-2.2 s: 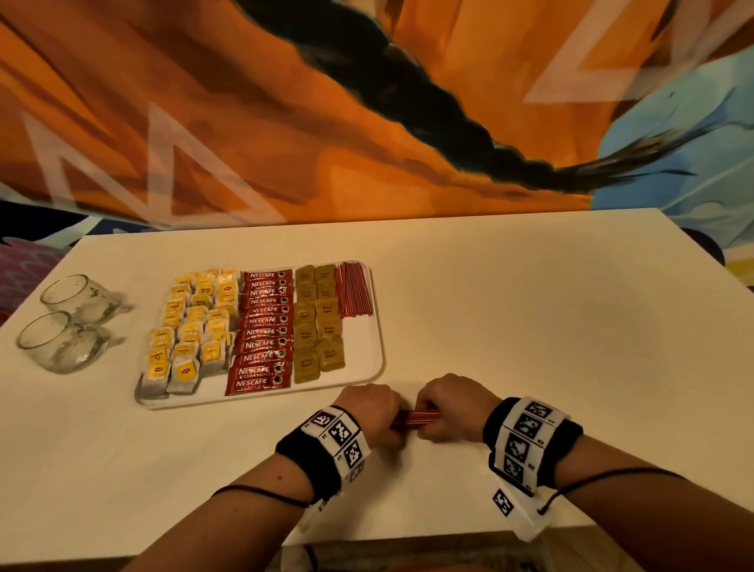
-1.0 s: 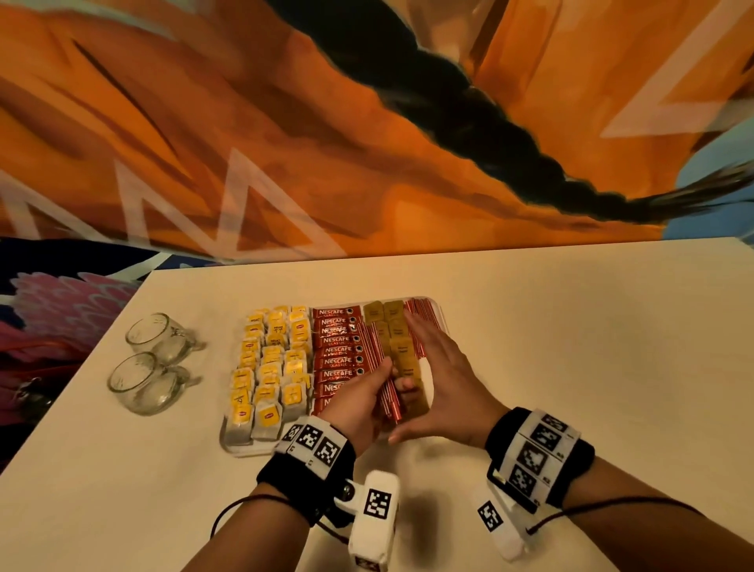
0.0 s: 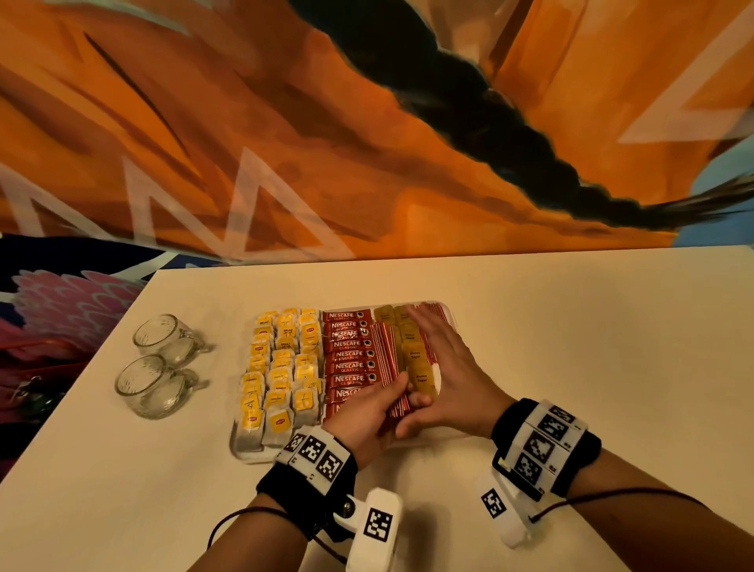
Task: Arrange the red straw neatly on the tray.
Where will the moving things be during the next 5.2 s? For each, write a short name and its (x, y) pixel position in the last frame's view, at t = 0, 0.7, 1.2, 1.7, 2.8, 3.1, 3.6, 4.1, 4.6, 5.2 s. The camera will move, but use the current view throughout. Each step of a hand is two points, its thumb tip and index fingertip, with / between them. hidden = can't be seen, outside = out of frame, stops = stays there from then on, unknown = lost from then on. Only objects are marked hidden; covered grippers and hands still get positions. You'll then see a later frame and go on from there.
bundle of red straws: (391, 369) (416, 396) (406, 383) (402, 385) (417, 399) (379, 373) (435, 386) (458, 362) (461, 394) (460, 395)
left hand: (409, 375)/(415, 387) (431, 414)/(424, 431) (396, 365)/(408, 389) (378, 369)/(399, 384) (430, 412)/(421, 426) (395, 360)/(398, 379) (449, 390)/(445, 406) (460, 355)/(457, 363) (462, 384)/(449, 378) (449, 393)/(435, 371)
right hand: (396, 429)/(409, 307) (424, 326)/(397, 335) (428, 334)/(433, 365) (417, 344)/(428, 377) (413, 344)/(394, 339) (383, 438)/(401, 309) (431, 351)/(431, 364) (452, 333)/(451, 345) (447, 364)/(453, 365) (457, 379)/(473, 359)

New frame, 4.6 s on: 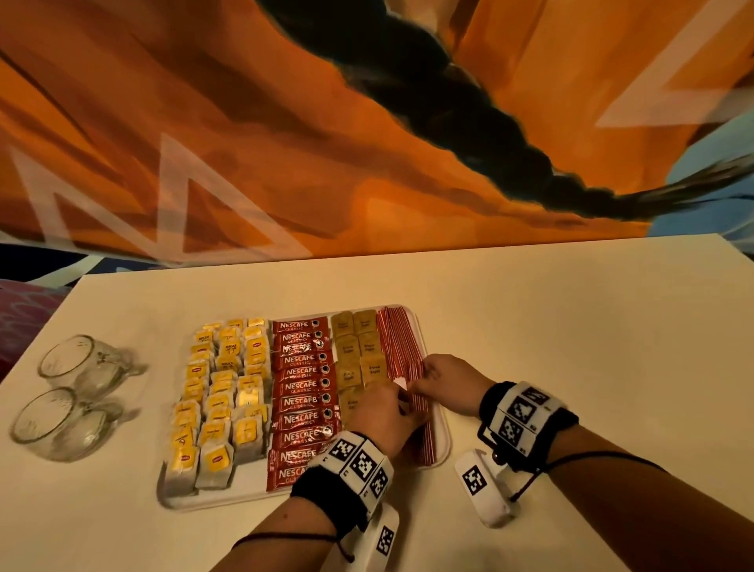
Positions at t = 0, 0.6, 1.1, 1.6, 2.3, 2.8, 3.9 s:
bundle of red straws: (423, 415) (423, 417) (419, 419) (416, 418) (415, 418) (406, 331) (406, 331)
white tray of tea and coffee packets: (303, 399) (303, 399) (303, 399) (303, 399) (303, 399) (303, 399) (313, 370)
left hand: (424, 406)/(410, 398) (410, 415)/(396, 390) (405, 412)/(396, 373) (408, 418)/(397, 372) (402, 415)/(395, 362) (365, 389)/(358, 360) (183, 397)/(188, 397)
right hand: (408, 383)/(415, 384) (419, 400)/(436, 376) (412, 404)/(421, 384) (434, 413)/(434, 406) (422, 418)/(427, 382) (420, 411)/(422, 362) (433, 369)/(431, 365)

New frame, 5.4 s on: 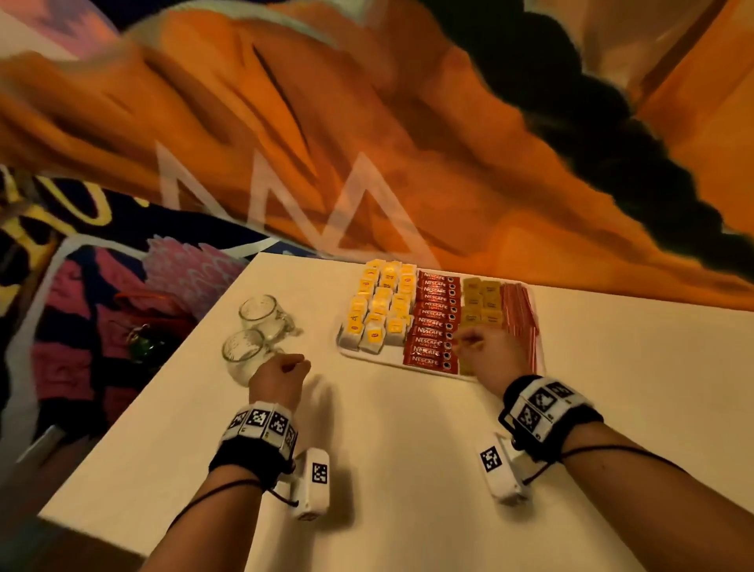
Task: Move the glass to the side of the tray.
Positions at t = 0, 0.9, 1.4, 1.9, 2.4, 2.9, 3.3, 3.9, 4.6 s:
clear glass mug: (249, 356) (243, 353) (244, 350) (246, 352) (242, 350) (271, 331) (419, 317) (558, 326) (569, 325)
clear glass mug: (264, 318) (264, 318) (258, 314) (275, 316) (287, 328) (332, 323) (502, 324) (599, 323) (591, 311)
left hand: (310, 363)/(307, 361) (256, 374)/(238, 337) (255, 375)/(245, 337) (259, 382)/(260, 379) (268, 366)/(269, 369) (273, 344)/(269, 347) (413, 335)/(404, 331) (544, 344)/(536, 338) (555, 346)/(557, 334)
right hand: (455, 347)/(451, 338) (279, 321)/(285, 314) (276, 323)/(277, 330) (280, 334)/(282, 340) (290, 348)/(294, 351) (351, 335)/(353, 341) (537, 330)/(529, 330) (634, 332)/(627, 329) (616, 315)/(624, 306)

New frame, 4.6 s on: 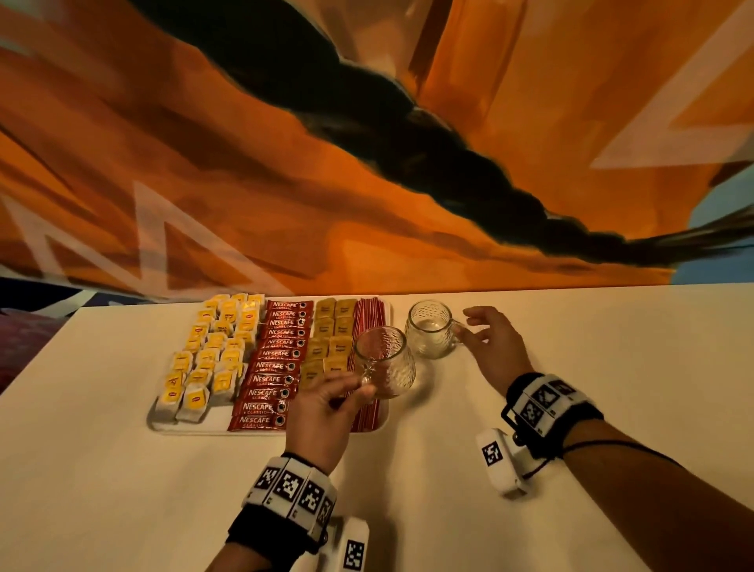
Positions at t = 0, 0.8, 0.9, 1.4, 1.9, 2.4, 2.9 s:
clear glass mug: (384, 362) (417, 378) (417, 386) (418, 378) (430, 386) (430, 382) (430, 379)
left hand: (372, 390)/(368, 378) (399, 419)/(387, 339) (406, 433)/(397, 337) (451, 421)/(404, 349) (449, 417)/(412, 364) (449, 412)/(412, 362) (448, 409)/(410, 355)
right hand: (454, 329)/(465, 316) (444, 393)/(432, 347) (446, 393)/(427, 355) (460, 375)/(456, 377) (466, 386)/(463, 387) (454, 353)/(442, 351) (449, 351)/(437, 349)

